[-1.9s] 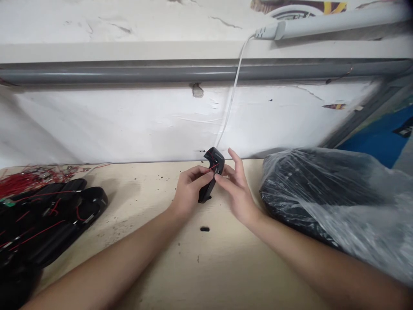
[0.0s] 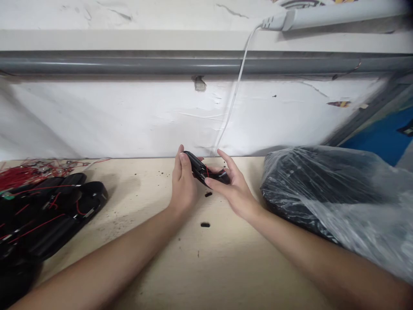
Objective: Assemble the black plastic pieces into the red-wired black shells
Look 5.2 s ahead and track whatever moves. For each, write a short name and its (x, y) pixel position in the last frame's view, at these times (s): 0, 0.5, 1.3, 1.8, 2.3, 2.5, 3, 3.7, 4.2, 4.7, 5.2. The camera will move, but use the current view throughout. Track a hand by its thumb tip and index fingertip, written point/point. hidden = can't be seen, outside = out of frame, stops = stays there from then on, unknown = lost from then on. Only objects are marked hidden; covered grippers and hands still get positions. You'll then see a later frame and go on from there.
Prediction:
black plastic shell with red wire: (206, 172) (205, 174) (222, 163) (221, 163) (219, 161) (218, 161) (217, 161) (217, 162) (220, 165) stops
left hand: (183, 152)/(182, 145) (181, 152)/(191, 150) (208, 179)/(213, 186) (213, 176)/(215, 177) (216, 168)/(213, 168) (216, 168)/(211, 169) (217, 168)/(209, 170) (214, 167)/(207, 168) (216, 168)/(209, 162) (216, 162)/(213, 166) (216, 162)/(214, 166)
right hand: (205, 178)/(216, 151) (200, 185)/(216, 150) (228, 161)/(235, 151) (227, 164)/(228, 154) (219, 168)/(226, 153) (220, 172)/(226, 152) (217, 169)/(220, 154) (215, 170)/(225, 151) (218, 170)/(224, 153) stops

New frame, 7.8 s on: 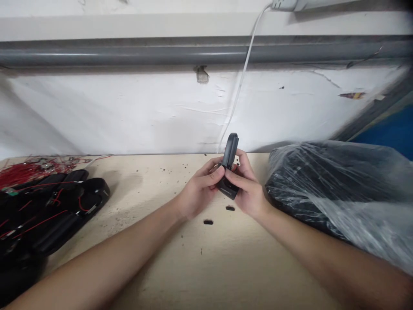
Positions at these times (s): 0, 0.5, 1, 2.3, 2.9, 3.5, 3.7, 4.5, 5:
black plastic shell with red wire: (228, 166) (226, 166) (227, 166) (223, 170) (222, 170) (221, 170) (221, 167) (216, 164) (219, 164)
left hand: (225, 166)/(233, 161) (222, 164)/(231, 164) (223, 166)/(233, 164) (232, 174)/(229, 176) (230, 174)/(228, 175) (232, 174)/(227, 177) (229, 170)/(226, 176) (217, 160)/(227, 165) (223, 163)/(226, 160)
right hand: (224, 168)/(227, 152) (219, 167)/(222, 157) (221, 168)/(221, 153) (221, 177)/(214, 150) (221, 178)/(212, 149) (222, 180)/(211, 150) (222, 167)/(211, 149) (211, 167)/(212, 154) (213, 167)/(211, 153)

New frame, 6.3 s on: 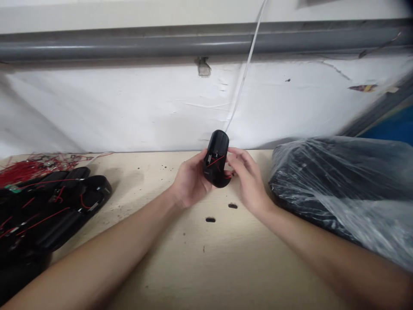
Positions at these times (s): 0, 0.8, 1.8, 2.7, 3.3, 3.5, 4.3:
black plastic shell with red wire: (217, 159) (222, 170) (224, 174) (220, 172) stops
left hand: (208, 149)/(224, 153) (217, 157)/(229, 174) (220, 161)/(225, 172) (214, 161)/(232, 168) (214, 158)/(227, 168) (215, 158)/(227, 166) (214, 155)/(225, 172)
right hand: (229, 154)/(226, 150) (216, 166)/(238, 139) (215, 170)/(233, 140) (219, 165)/(230, 140) (225, 158)/(230, 144) (228, 156)/(230, 148) (218, 166)/(229, 148)

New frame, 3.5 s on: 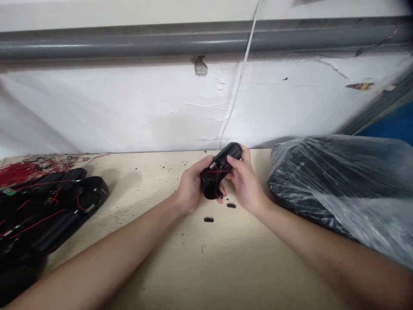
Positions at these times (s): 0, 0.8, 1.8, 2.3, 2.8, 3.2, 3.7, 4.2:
right hand: (225, 156)/(228, 148) (216, 166)/(226, 147) (225, 156)/(227, 148) (223, 157)/(227, 149) (218, 161)/(228, 149) stops

